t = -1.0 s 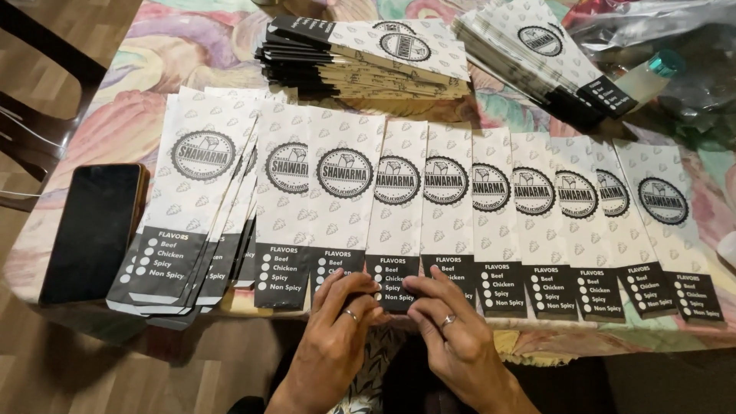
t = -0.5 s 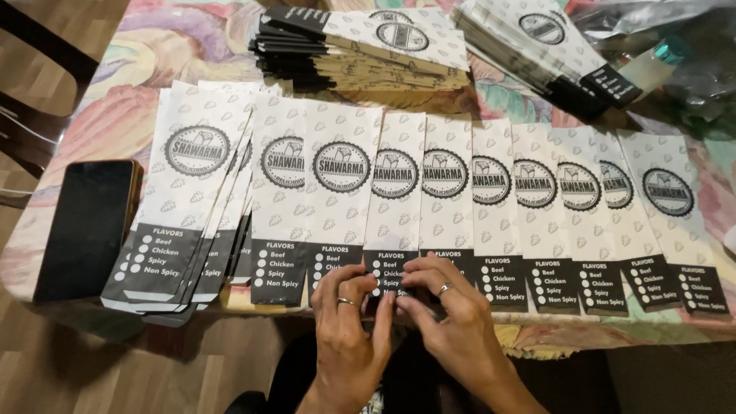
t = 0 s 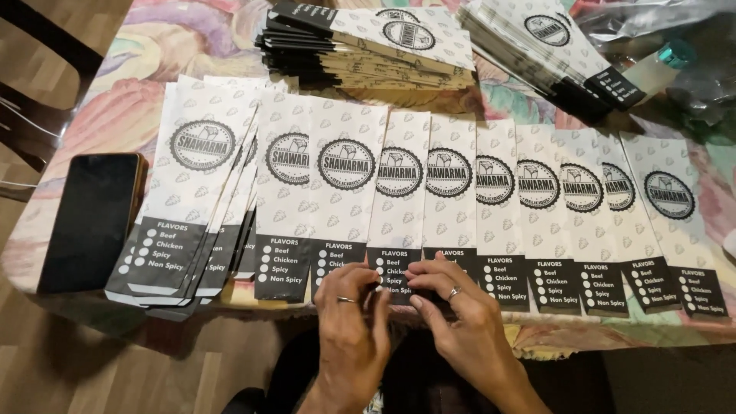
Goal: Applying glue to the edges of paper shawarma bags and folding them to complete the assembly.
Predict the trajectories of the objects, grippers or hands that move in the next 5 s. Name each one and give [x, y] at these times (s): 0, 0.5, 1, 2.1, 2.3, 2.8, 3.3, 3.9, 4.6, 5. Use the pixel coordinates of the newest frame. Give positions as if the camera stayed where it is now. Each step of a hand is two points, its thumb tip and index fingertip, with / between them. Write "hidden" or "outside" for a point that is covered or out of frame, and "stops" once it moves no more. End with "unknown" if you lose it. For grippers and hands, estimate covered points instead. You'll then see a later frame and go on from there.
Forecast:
left hand: [388, 289]/[375, 276] [364, 306]/[374, 285] [324, 314]/[318, 298] [311, 287]/[312, 278] [336, 288]/[317, 276] [258, 314]/[261, 297] [251, 312]/[253, 287] [250, 304]/[258, 299] [277, 289]/[257, 272] [256, 283]/[253, 270]
right hand: [413, 299]/[409, 285] [416, 300]/[406, 284] [348, 315]/[346, 295] [355, 297]/[350, 284] [354, 299]/[349, 284] [364, 301]/[356, 275] [292, 315]/[286, 293] [293, 307]/[292, 296] [295, 293]/[296, 288] [280, 291]/[293, 279]

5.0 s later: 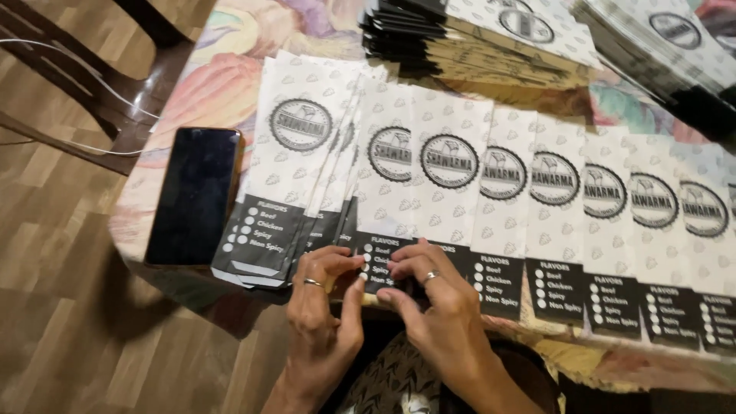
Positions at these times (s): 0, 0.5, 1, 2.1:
white and black shawarma paper bag: [385, 191] [370, 190] [364, 183] [364, 183]
left hand: [355, 278]/[355, 265] [346, 280]/[333, 253] [360, 277]/[361, 282] [507, 409]/[505, 382]
right hand: [377, 289]/[394, 279] [402, 287]/[399, 277] outside/[519, 402] unknown

